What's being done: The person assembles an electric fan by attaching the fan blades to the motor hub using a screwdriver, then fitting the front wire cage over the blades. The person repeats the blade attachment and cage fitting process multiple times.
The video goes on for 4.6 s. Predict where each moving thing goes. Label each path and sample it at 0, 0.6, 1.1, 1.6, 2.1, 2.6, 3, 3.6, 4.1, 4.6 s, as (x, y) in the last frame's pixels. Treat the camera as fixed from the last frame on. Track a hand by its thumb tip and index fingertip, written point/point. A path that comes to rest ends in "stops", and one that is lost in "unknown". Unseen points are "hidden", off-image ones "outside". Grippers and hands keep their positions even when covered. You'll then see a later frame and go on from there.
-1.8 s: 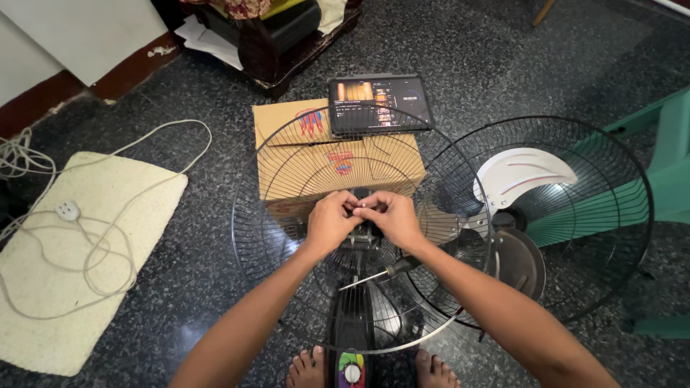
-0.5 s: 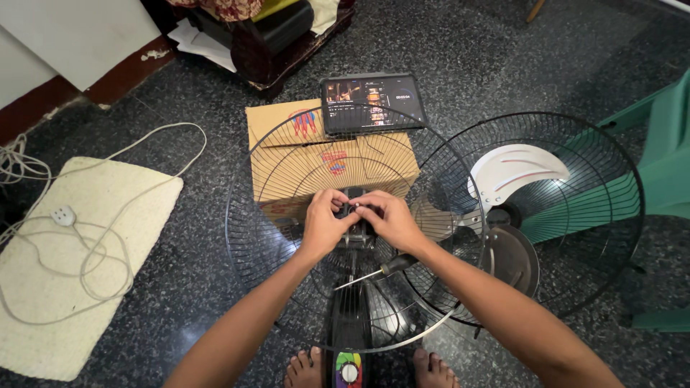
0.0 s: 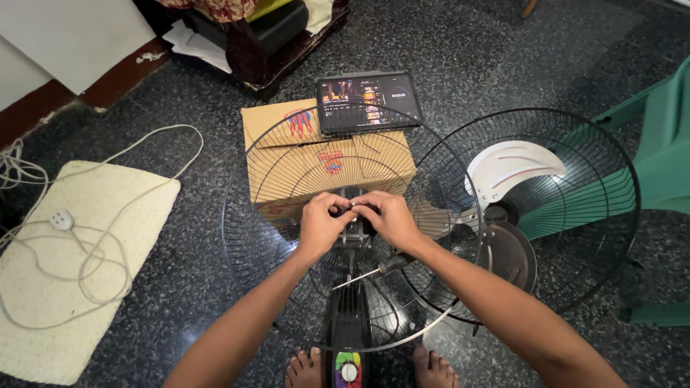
silver three-blade fan propeller: (471, 216) (471, 216) (473, 221) (507, 220) (611, 182) (410, 170) (340, 177) (344, 193) (351, 199) (354, 198)
left hand: (355, 213)/(347, 205) (355, 210)/(352, 200) (358, 211)/(354, 198) (495, 275)/(507, 243) (511, 249)/(518, 233) (398, 178)/(400, 178) (328, 177)/(333, 177) (332, 189)/(340, 189) (342, 196)/(349, 197) (346, 193)/(353, 198)
right hand: (357, 210)/(355, 202) (442, 200)/(445, 182) (502, 250)/(516, 239) (544, 233)/(552, 227) (686, 267)/outside (495, 236)/(488, 223) (395, 217)/(388, 201) (358, 209)/(356, 201) (360, 210)/(361, 204) (362, 211)/(359, 214)

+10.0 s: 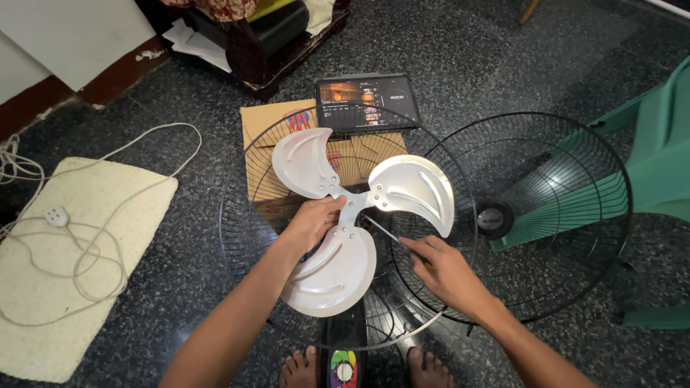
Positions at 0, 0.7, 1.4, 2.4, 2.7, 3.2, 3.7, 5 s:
right hand: (415, 261)/(403, 239) (402, 259)/(392, 238) (405, 258)/(393, 237) (407, 256)/(395, 237) (407, 256)/(395, 236) (406, 245)/(397, 238) (400, 252)/(396, 240) (400, 251)/(394, 241)

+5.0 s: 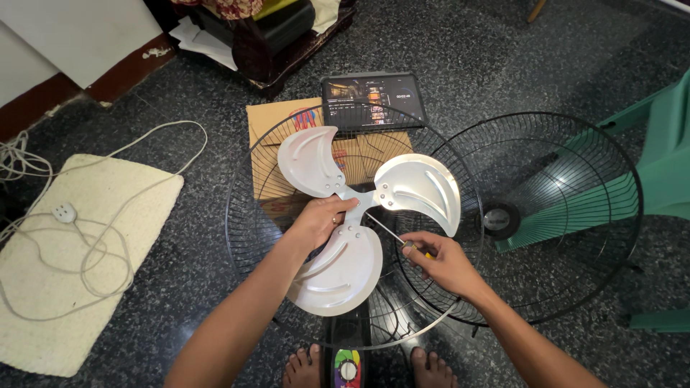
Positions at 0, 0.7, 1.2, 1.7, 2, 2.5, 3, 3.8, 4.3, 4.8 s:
right hand: (405, 251)/(399, 241) (405, 250)/(398, 240) (404, 251)/(401, 243) (400, 249)/(409, 251) (407, 239)/(410, 260) (405, 246)/(409, 252) (398, 253)/(410, 253) (399, 251)/(411, 252) (404, 245)/(406, 249) (402, 246)/(401, 246)

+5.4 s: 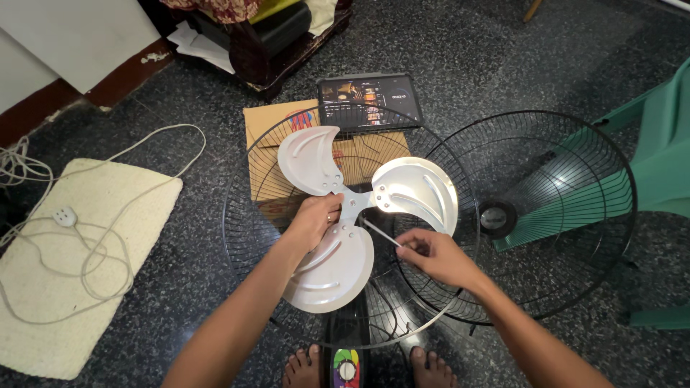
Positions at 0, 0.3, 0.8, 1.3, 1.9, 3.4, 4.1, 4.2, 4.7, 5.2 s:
screwdriver with black and yellow handle: (401, 247) (392, 266) (379, 271) (380, 268) (382, 264) (367, 269) stops
left hand: (342, 196)/(347, 200) (344, 194)/(346, 200) (347, 192)/(343, 193) (364, 217)/(367, 204) (349, 214)/(332, 196) (362, 222)/(363, 207) (342, 210)/(326, 209) (343, 208)/(329, 205) (351, 200)/(344, 203) (352, 196)/(335, 192)
right hand: (398, 253)/(395, 248) (386, 274)/(388, 263) (385, 264)/(384, 249) (392, 253)/(390, 244) (390, 256)/(387, 248) (392, 263)/(383, 258) (391, 254)/(389, 231) (385, 258)/(380, 236) (397, 240)/(415, 199) (419, 239)/(423, 205)

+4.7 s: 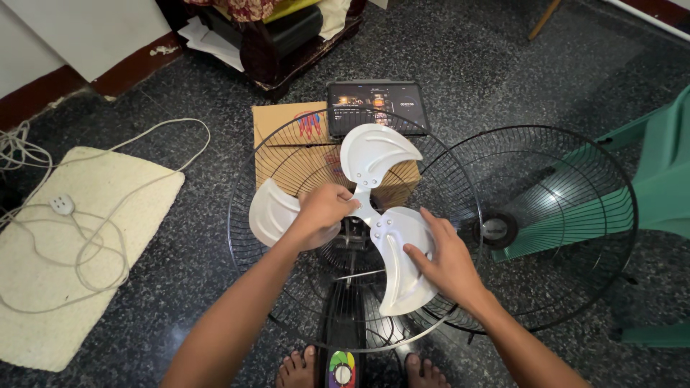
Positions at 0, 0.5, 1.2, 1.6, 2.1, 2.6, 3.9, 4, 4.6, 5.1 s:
black front wire cage with logo cap: (506, 228) (506, 228) (519, 231) (525, 235) (565, 223) (470, 197) (362, 205) (363, 204) stops
left hand: (360, 205)/(353, 207) (361, 201)/(345, 196) (542, 352)/(538, 298) (532, 327)/(547, 310) (533, 289)/(546, 267) (386, 261)/(386, 230) (229, 230)/(237, 246) (234, 229)/(231, 250) (251, 236)/(237, 258) (251, 235)/(233, 260)
right hand: (405, 247)/(425, 207) (428, 247)/(432, 214) (531, 243)/(558, 207) (586, 250)/(601, 229) (637, 236)/(664, 192) (558, 201)/(547, 195) (466, 152)/(467, 160) (463, 150)/(464, 158) (447, 136)/(457, 137) (447, 136)/(453, 139)

